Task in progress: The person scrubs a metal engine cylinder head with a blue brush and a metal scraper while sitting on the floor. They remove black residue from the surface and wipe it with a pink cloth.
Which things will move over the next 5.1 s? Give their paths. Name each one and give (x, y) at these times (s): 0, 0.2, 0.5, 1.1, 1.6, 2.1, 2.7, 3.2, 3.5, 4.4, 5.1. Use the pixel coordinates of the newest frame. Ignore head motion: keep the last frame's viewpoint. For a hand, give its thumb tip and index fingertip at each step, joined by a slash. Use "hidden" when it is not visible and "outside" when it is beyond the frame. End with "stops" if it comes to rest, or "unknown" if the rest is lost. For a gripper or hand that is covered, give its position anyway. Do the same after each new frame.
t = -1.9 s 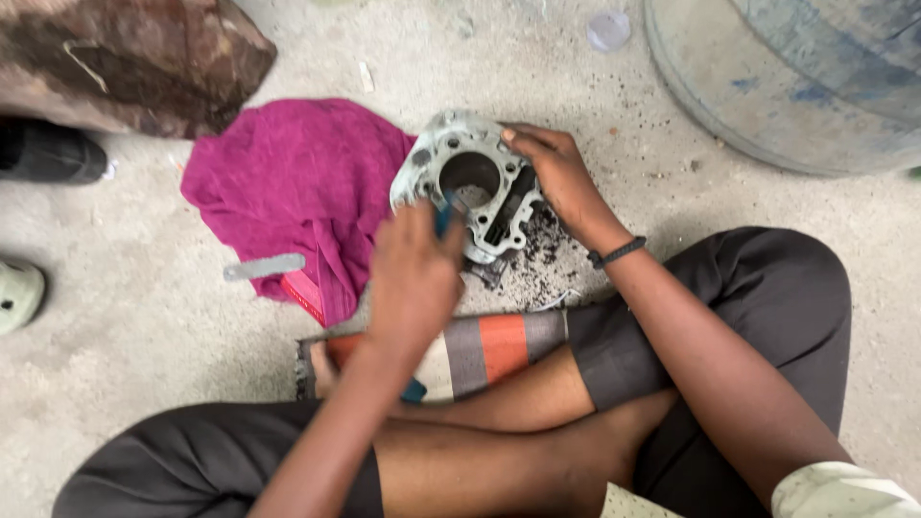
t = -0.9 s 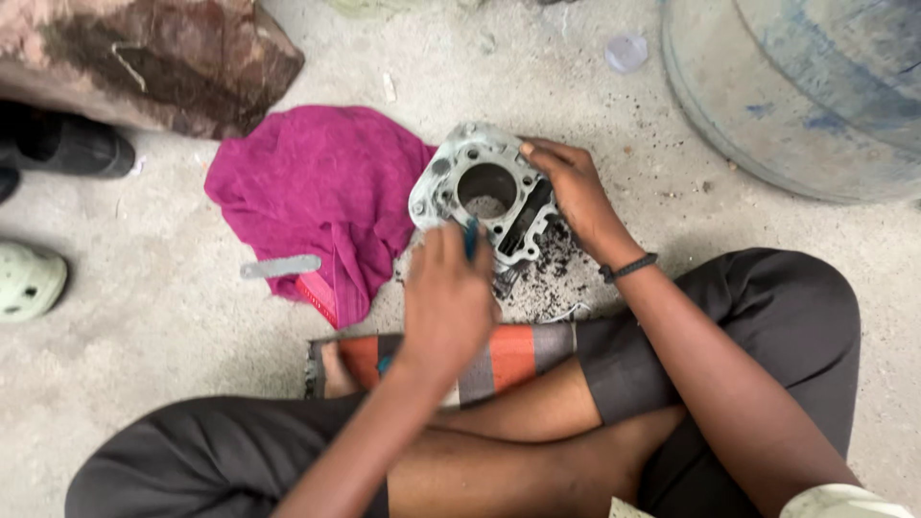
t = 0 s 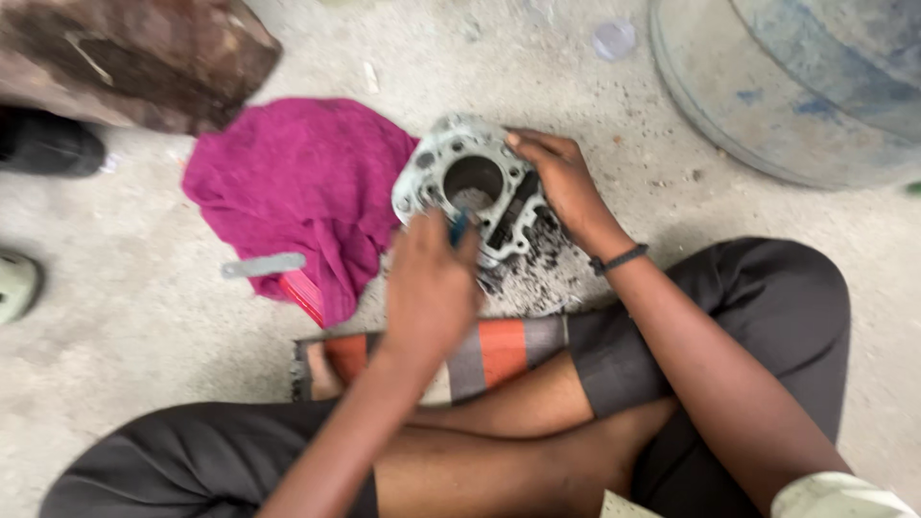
blue-backed abrasive scrubbing piece: (458, 229) (469, 241) (464, 243) (465, 242) (428, 209) (434, 239) (445, 227) (434, 227) (427, 222) (425, 213) (437, 229)
left hand: (460, 270)/(469, 223) (467, 279)/(472, 233) (455, 275)/(466, 226) (460, 274)/(460, 243) (434, 257)/(440, 227) (438, 236)/(418, 204) (449, 229)/(432, 219) (446, 221)/(437, 220) (439, 219)/(436, 218) (436, 215)/(430, 212) (446, 224)/(435, 235)

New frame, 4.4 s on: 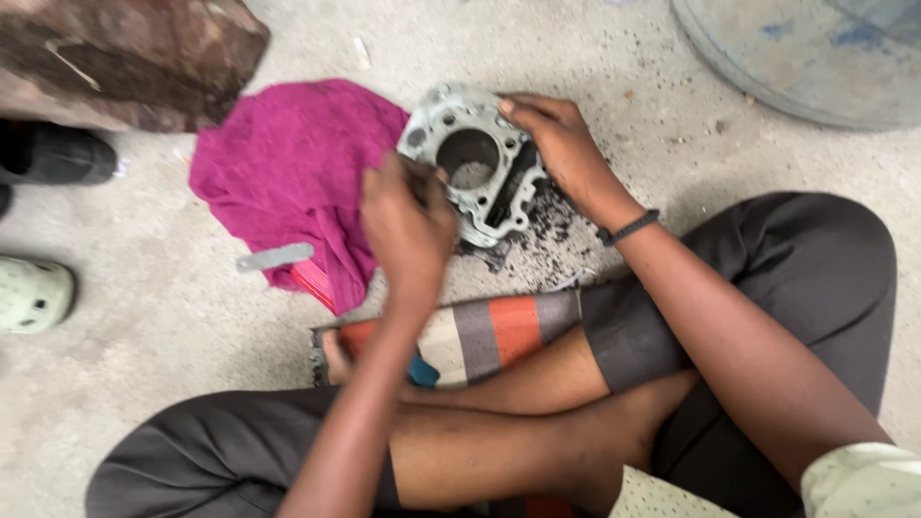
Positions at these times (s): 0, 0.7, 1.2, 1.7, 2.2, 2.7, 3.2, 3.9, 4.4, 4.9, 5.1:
blue-backed abrasive scrubbing piece: (424, 184) (437, 200) (460, 200) (482, 199) (394, 184) (362, 181) (413, 172) (424, 180) (431, 186) (451, 180) hidden
left hand: (436, 186)/(429, 183) (447, 194)/(436, 206) (440, 193)/(437, 199) (451, 195)/(461, 196) (379, 157)/(370, 161) (357, 148)/(357, 150) (411, 180)/(428, 138) (472, 251)/(470, 198) (428, 250)/(440, 192) (480, 242)/(450, 190) (537, 255)/(462, 201)
right hand: (508, 110)/(496, 107) (503, 108)/(492, 107) (508, 113)/(497, 110) (508, 107)/(496, 101) (489, 183)/(486, 150) (514, 355)/(497, 324) (547, 288)/(525, 258) (480, 112)/(484, 106) (480, 118)/(481, 119) stops

